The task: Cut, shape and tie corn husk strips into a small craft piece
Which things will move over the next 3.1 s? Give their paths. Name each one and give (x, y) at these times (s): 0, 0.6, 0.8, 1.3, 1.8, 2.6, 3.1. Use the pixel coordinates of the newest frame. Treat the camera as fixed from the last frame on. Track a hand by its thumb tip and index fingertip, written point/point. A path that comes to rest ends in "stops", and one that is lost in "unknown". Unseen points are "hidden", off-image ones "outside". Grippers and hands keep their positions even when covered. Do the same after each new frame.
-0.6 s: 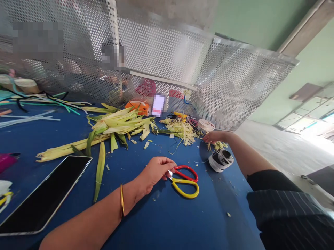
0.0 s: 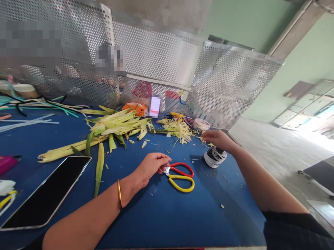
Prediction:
tapered pale green corn husk strip: hidden hidden hidden hidden (178, 116) (169, 146) (172, 149)
left hand: (172, 159)/(171, 162) (169, 158)/(170, 161) (168, 159)/(170, 161) (170, 161)/(171, 163) (169, 159)/(170, 162) (167, 158)/(164, 157) (169, 158)/(165, 158)

